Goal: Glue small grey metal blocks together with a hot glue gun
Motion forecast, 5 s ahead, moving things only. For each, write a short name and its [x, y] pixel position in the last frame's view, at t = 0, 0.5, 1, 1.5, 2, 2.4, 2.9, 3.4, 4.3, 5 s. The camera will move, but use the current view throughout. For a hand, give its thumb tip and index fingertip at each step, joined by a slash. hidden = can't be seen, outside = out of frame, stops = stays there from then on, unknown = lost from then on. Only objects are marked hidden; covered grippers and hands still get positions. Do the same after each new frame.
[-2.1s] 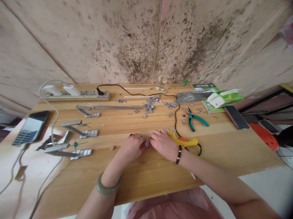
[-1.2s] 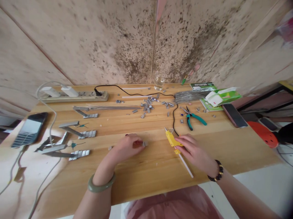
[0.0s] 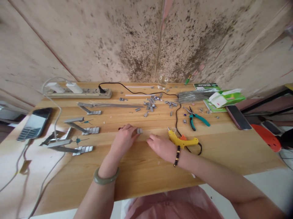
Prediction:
stack of glued grey metal blocks: [140, 131] [140, 130] [148, 131] [151, 137] [152, 138] [151, 137] [142, 130] stops
left hand: [138, 133]/[138, 131] [138, 132]/[139, 131] [146, 135]/[146, 132] [149, 140]/[151, 136] [149, 141]/[153, 137] [148, 139]/[151, 136] [140, 132]/[140, 132] [140, 131]/[141, 127] [142, 137]/[142, 140] [126, 165]/[127, 165]
right hand: [152, 144]/[151, 146] [149, 145]/[150, 147] [157, 140]/[153, 133] [154, 139]/[151, 136] [155, 140]/[151, 137] [156, 138]/[153, 131] [155, 139]/[154, 139] [159, 136]/[158, 137] [155, 150]/[154, 151] [152, 160]/[150, 161]

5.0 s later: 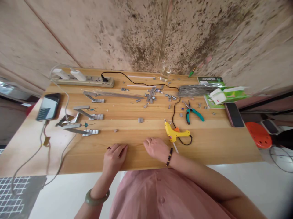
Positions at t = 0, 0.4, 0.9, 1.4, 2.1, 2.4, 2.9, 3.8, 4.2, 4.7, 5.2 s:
right hand: [147, 145]/[146, 146] [149, 142]/[149, 143] [153, 150]/[154, 150] [162, 148]/[163, 150] [160, 126]/[158, 128] [159, 128]/[158, 130] [158, 128]/[157, 130] [153, 124]/[153, 125] [154, 126]/[154, 127] [153, 126]/[152, 128] [164, 114]/[161, 115]

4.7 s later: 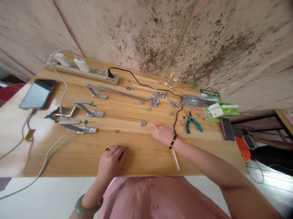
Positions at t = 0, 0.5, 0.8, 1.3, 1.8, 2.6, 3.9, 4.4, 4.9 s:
yellow hot glue gun: [188, 141] [188, 141] [188, 141] [188, 141] [188, 141] [188, 141] [174, 139] stops
stack of glued grey metal blocks: [143, 123] [143, 123] [143, 123] [143, 123] [143, 123] [143, 123] [143, 132] [145, 138] [144, 138]
left hand: [125, 150]/[126, 150] [125, 150]/[125, 150] [125, 149]/[125, 149] [125, 149]/[125, 148] [125, 149]/[125, 148] [126, 149]/[126, 148] [141, 134]/[141, 130] [141, 138]/[142, 132] [143, 141]/[143, 137]
right hand: [155, 131]/[153, 133] [169, 121]/[165, 122] [194, 142]/[191, 141] [200, 139]/[198, 140] [202, 147]/[200, 149] [154, 136]/[152, 137] [185, 145]/[179, 137] [154, 148]/[149, 140] [155, 149]/[150, 144]

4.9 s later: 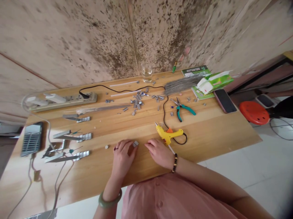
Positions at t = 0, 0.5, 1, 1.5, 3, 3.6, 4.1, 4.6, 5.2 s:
yellow hot glue gun: [165, 134] [165, 134] [165, 134] [165, 134] [165, 134] [165, 134] [164, 134] [164, 133] [158, 123]
stack of glued grey metal blocks: [136, 144] [135, 150] [135, 150] [135, 149] hidden [135, 149] stops
left hand: [135, 147]/[134, 143] [135, 151]/[134, 147] [133, 150]/[135, 147] [135, 151]/[135, 147] [142, 151]/[145, 146] [128, 149]/[129, 149] [133, 156]/[128, 146] [134, 151]/[132, 146] [133, 151]/[132, 146]
right hand: [150, 150]/[144, 147] [148, 152]/[139, 148] [147, 153]/[137, 149] [146, 153]/[139, 148] [145, 154]/[141, 150] [146, 154]/[141, 149] [172, 137]/[168, 127] [175, 137]/[171, 133] [167, 128]/[165, 122]

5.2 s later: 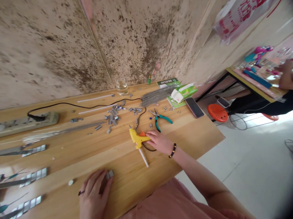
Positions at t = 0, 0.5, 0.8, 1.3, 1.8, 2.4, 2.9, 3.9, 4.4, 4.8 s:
yellow hot glue gun: [137, 139] [138, 139] [138, 139] [138, 139] [138, 139] [138, 139] [136, 140] [158, 132] [160, 137] [157, 140]
small grey metal block: [171, 109] [166, 121] [162, 131] [151, 153] [133, 177] hidden hidden hidden hidden hidden
left hand: [109, 178]/[107, 172] [110, 178]/[108, 171] [109, 178]/[107, 170] [111, 179]/[108, 170] [131, 184]/[135, 175] [130, 183]/[132, 176] [131, 184]/[133, 177] [142, 177]/[146, 172] [153, 164]/[158, 161] unknown
right hand: [147, 142]/[144, 136] [173, 112]/[169, 109] [175, 115]/[171, 113] [153, 154]/[151, 152] [135, 180]/[130, 168] [151, 141]/[147, 135] [149, 144]/[147, 140] [164, 145]/[162, 142] [167, 148]/[164, 144] [166, 149]/[164, 146]

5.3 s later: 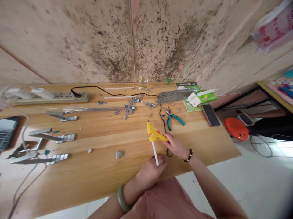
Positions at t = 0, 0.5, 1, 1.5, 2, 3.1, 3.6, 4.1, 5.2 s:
yellow hot glue gun: [153, 134] [152, 137] [153, 137] [154, 138] [154, 138] [154, 138] [154, 138] [155, 140] [142, 155]
stack of glued grey metal blocks: [119, 155] [119, 155] [119, 155] [119, 155] [119, 155] [119, 155] [120, 154] [116, 155] [102, 153]
small grey metal block: hidden hidden hidden [144, 161] [142, 163] [137, 160] stops
left hand: [162, 166]/[167, 165] [141, 170]/[147, 165] [138, 167]/[142, 160] [142, 167]/[145, 155] [140, 169]/[141, 155] [119, 161]/[116, 149] [119, 158]/[120, 153] [114, 160]/[115, 153] [99, 156]/[105, 149]
right hand: [164, 141]/[161, 137] [164, 143]/[161, 139] [166, 141]/[162, 135] [160, 155]/[155, 148] [143, 166]/[140, 161] [136, 165]/[136, 159] [165, 144]/[158, 134] [163, 143]/[158, 135] [149, 158]/[144, 150]

